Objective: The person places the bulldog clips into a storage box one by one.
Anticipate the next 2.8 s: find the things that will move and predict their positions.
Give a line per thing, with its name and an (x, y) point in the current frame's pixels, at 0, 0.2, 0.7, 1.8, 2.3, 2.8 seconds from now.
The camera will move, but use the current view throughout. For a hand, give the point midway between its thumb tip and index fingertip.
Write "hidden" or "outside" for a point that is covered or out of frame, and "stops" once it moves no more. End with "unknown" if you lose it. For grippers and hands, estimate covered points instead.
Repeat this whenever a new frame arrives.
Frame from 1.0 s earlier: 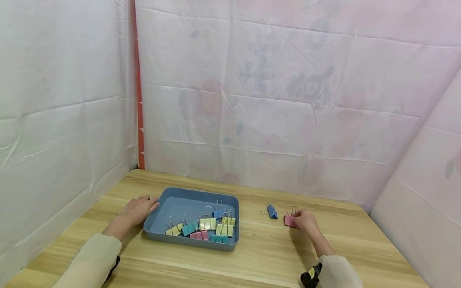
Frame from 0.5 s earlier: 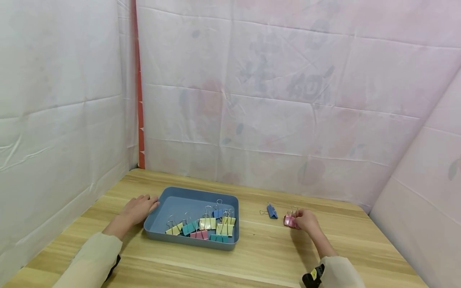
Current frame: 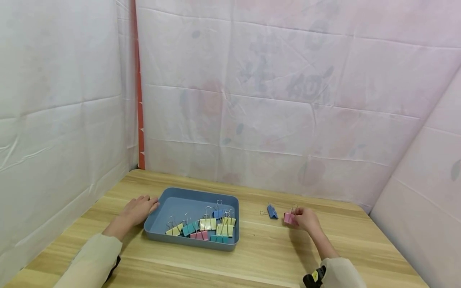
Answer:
pink bulldog clip: (290, 218) (288, 217) (280, 212) (261, 207) (254, 207) hidden
right hand: (304, 221) (302, 218) (291, 213) (274, 208) (267, 207) unknown

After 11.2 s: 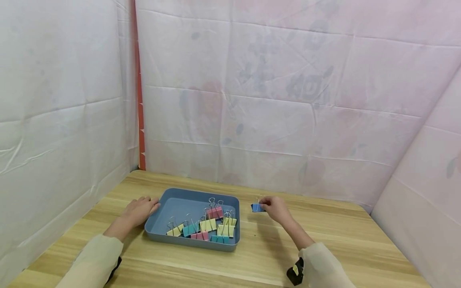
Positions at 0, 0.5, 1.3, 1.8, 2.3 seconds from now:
blue bulldog clip: (258, 207) (251, 205) (239, 202) (233, 202) hidden
right hand: (268, 208) (261, 205) (249, 202) (242, 201) unknown

